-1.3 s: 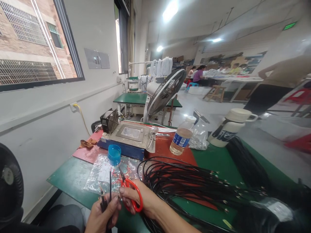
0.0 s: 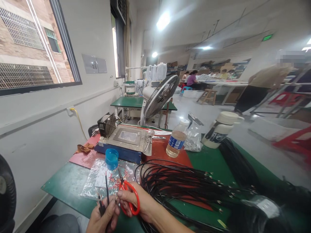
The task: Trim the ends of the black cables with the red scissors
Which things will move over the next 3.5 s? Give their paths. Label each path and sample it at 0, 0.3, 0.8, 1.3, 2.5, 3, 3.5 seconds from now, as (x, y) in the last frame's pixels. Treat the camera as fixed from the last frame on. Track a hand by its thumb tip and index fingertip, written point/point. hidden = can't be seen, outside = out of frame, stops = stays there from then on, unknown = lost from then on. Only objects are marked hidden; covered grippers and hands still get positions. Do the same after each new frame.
red-handled scissors: (127, 193) (126, 193) (126, 193) (125, 193) (108, 225) (123, 155) (118, 154)
small bunch of black cables: (104, 207) (104, 207) (102, 209) (103, 209) hidden (80, 204) (87, 195)
single black cable: hidden hidden hidden hidden hidden (124, 182) (109, 186)
left hand: (115, 199)/(118, 213) (115, 199)/(118, 212) (114, 199)/(116, 208) (114, 199)/(115, 198) unknown
right hand: (119, 192)/(123, 205) (119, 191)/(123, 206) (117, 194)/(122, 206) (115, 199)/(121, 201) (107, 228)/(106, 227) (113, 160)/(116, 162) (111, 153)/(114, 155)

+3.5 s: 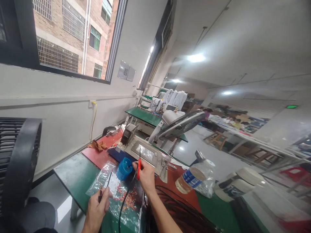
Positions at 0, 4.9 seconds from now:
red-handled scissors: (139, 166) (148, 158)
single black cable: (124, 196) (138, 184)
right hand: (133, 162)/(133, 165) (143, 153)/(142, 157)

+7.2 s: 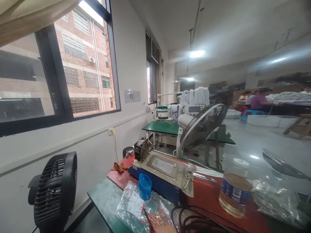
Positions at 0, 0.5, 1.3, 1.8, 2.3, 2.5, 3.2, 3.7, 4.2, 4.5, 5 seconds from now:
small bunch of black cables: hidden hidden outside outside outside outside outside (130, 232) outside stops

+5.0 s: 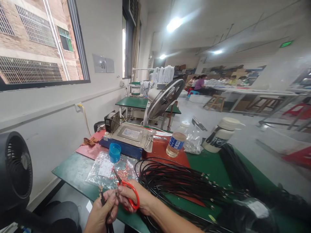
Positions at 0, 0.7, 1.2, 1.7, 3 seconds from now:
red-handled scissors: (125, 189) (127, 191) (126, 196) (126, 195) (126, 189)

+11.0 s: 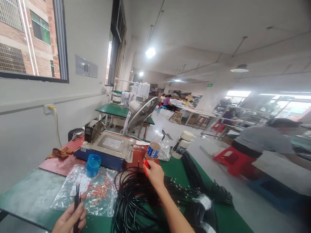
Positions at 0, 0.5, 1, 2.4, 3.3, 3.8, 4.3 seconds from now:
red-handled scissors: (145, 167) (99, 202) (105, 194) (110, 193) (110, 196) (101, 203) (101, 203)
small bunch of black cables: hidden (73, 221) (75, 214) (80, 207) (88, 212) (71, 212) (72, 215)
right hand: (145, 164)/(144, 167) (87, 218)/(86, 211) (95, 201)/(97, 204) (99, 194)/(104, 204) (99, 195)/(103, 206) (98, 207)/(102, 199) (99, 203)/(103, 200)

